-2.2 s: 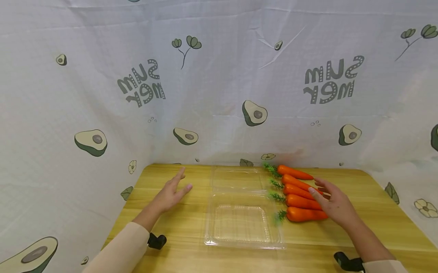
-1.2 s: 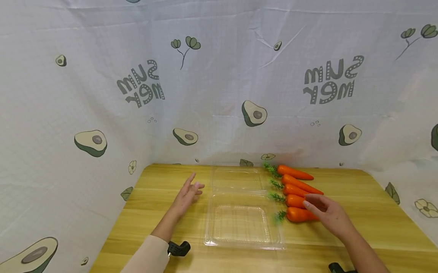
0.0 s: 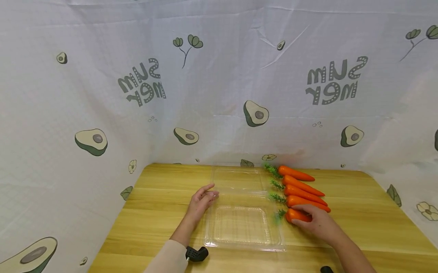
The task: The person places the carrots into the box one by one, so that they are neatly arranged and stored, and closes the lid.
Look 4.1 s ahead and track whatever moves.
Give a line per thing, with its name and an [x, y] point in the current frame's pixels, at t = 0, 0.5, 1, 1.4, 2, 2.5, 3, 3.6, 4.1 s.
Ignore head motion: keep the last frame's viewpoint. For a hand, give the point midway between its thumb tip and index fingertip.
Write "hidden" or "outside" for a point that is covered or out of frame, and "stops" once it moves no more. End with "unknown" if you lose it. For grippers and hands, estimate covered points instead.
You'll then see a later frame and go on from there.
orange carrot with green top: [300, 217] [299, 219] [299, 220] [298, 220] [302, 218] [303, 207] [302, 201] [283, 202] [272, 203]
right hand: [300, 216] [302, 220] [302, 221] [301, 222] [307, 219] [310, 207] [306, 200] [289, 203] [277, 204]

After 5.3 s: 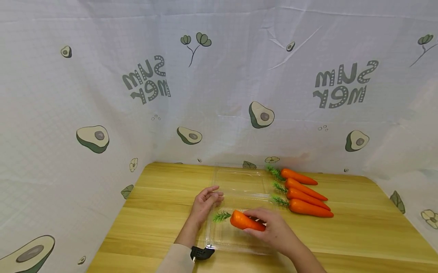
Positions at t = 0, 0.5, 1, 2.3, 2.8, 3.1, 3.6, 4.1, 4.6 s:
orange carrot with green top: [246, 222] [241, 232] [241, 239] [246, 240] stops
orange carrot with green top: [308, 209] [308, 209] [308, 209] [308, 209] [308, 209] [305, 207] [306, 207] [308, 205] [310, 196]
right hand: [251, 226] [244, 236] [244, 241] [284, 198] [304, 196] [306, 202] [310, 209] [312, 207] [313, 196]

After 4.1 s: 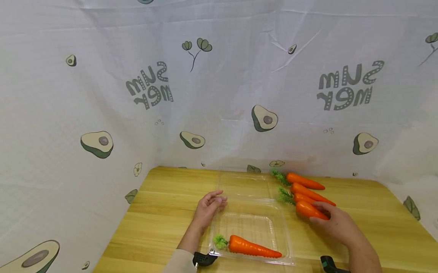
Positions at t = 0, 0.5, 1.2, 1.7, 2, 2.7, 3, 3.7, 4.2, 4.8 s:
orange carrot with green top: [312, 212] [313, 201] [292, 201] [273, 208] [267, 210] [254, 220] [251, 227] [249, 233] stops
right hand: [319, 212] [320, 201] [298, 203] [281, 211] [276, 214] [263, 223] [259, 230] [259, 237] [271, 223] [305, 201]

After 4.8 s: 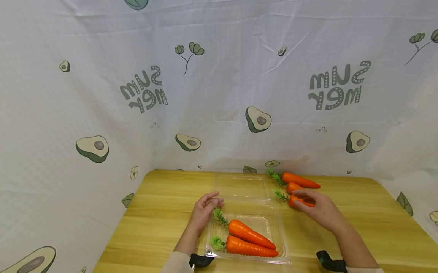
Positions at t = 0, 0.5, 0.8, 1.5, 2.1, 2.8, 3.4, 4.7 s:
orange carrot with green top: [303, 202] [304, 203] [304, 202] [303, 203] [302, 195] [290, 193] [271, 195] [255, 227]
right hand: [300, 200] [310, 203] [312, 206] [313, 207] [315, 201] [301, 199] [281, 201] [265, 223]

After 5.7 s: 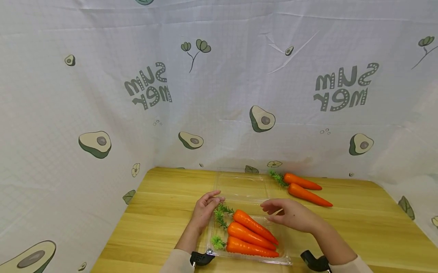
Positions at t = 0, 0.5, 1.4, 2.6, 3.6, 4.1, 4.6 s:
orange carrot with green top: [307, 195] [307, 195] [302, 194] [296, 189] [273, 198] [261, 210] [250, 224]
right hand: [272, 215] [300, 194] [316, 201] [309, 197] [288, 208] [276, 220] [263, 232]

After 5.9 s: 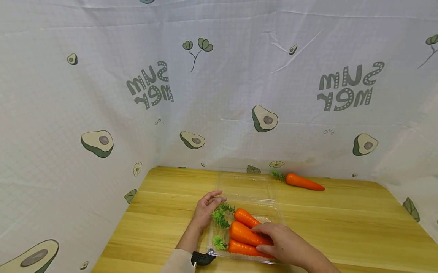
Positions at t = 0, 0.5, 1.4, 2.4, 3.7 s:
right hand: [262, 246] [263, 239] [298, 195] [312, 185] [315, 190]

